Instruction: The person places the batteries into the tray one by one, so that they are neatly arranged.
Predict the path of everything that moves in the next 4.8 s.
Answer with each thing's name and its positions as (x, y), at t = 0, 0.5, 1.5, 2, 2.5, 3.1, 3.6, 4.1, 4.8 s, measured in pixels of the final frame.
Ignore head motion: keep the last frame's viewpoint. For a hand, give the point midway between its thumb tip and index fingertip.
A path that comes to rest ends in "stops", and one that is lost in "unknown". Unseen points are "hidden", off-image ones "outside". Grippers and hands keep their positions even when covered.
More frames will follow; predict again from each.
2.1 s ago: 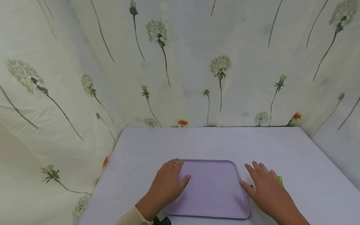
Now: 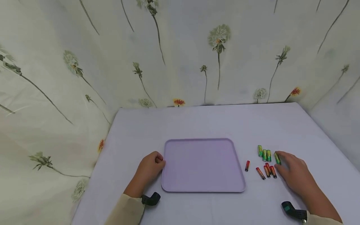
green battery: (277, 158) (277, 158) (279, 156) (266, 150) (250, 153) (235, 154) (223, 152) (211, 152) (194, 154)
right hand: (277, 157) (278, 155) (279, 153) (265, 148) (251, 150) (238, 151) (226, 149) (214, 150) (199, 152)

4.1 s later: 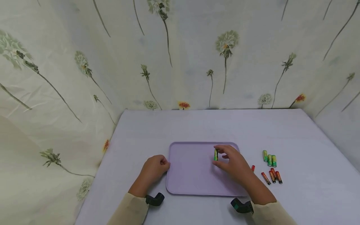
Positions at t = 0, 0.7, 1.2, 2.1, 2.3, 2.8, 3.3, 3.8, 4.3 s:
green battery: (216, 155) (200, 156) (190, 161) (179, 161) (176, 160) (172, 160) stops
right hand: (219, 153) (204, 155) (194, 160) (183, 159) (181, 159) (177, 159) (176, 160) (176, 160) (180, 159)

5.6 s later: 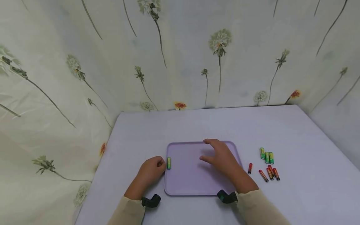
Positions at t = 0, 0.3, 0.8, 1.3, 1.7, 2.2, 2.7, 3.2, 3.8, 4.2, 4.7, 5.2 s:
green battery: (267, 157) (267, 157) (267, 157) (267, 157) (267, 157) (267, 157) (267, 157) (266, 157) (266, 154) (266, 153) (262, 150) (247, 148)
right hand: (208, 148) (221, 144) (242, 141) (257, 143) (265, 147) (268, 151) (267, 153) (267, 154) (267, 151) (267, 150) (264, 147) (251, 145)

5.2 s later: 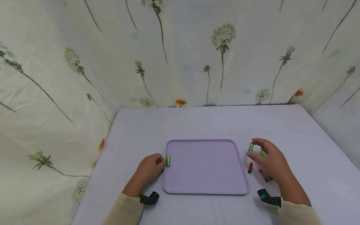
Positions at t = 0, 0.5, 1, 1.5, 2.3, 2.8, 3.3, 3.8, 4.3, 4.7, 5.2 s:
green battery: (251, 148) (235, 147) (225, 147) (215, 147) (197, 152) (188, 153) (184, 153) (177, 155) (174, 158) stops
right hand: (253, 145) (239, 145) (229, 145) (219, 145) (202, 150) (194, 151) (189, 152) (182, 154) (179, 156) stops

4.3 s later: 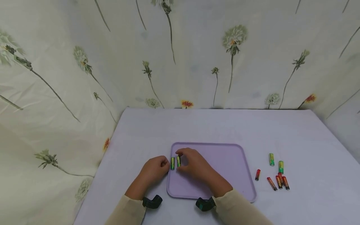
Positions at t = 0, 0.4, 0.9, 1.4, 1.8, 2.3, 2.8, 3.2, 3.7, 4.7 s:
right hand: (184, 159) (183, 160) (182, 160) (181, 160) (180, 161) (180, 161) (182, 160) (188, 157) (200, 152) (239, 148)

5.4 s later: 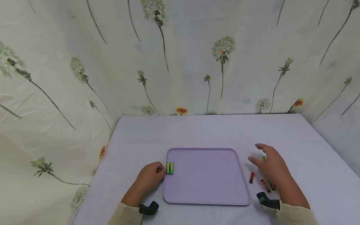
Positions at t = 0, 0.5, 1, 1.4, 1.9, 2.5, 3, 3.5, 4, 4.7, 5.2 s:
green battery: (264, 159) (264, 159) (264, 159) (264, 160) (264, 160) (261, 157) (256, 154) (250, 153) (240, 148) (227, 146) (220, 146)
right hand: (255, 150) (264, 154) (263, 157) (263, 158) (263, 159) (259, 154) (255, 151) (248, 151) (240, 146) (229, 145) (222, 145)

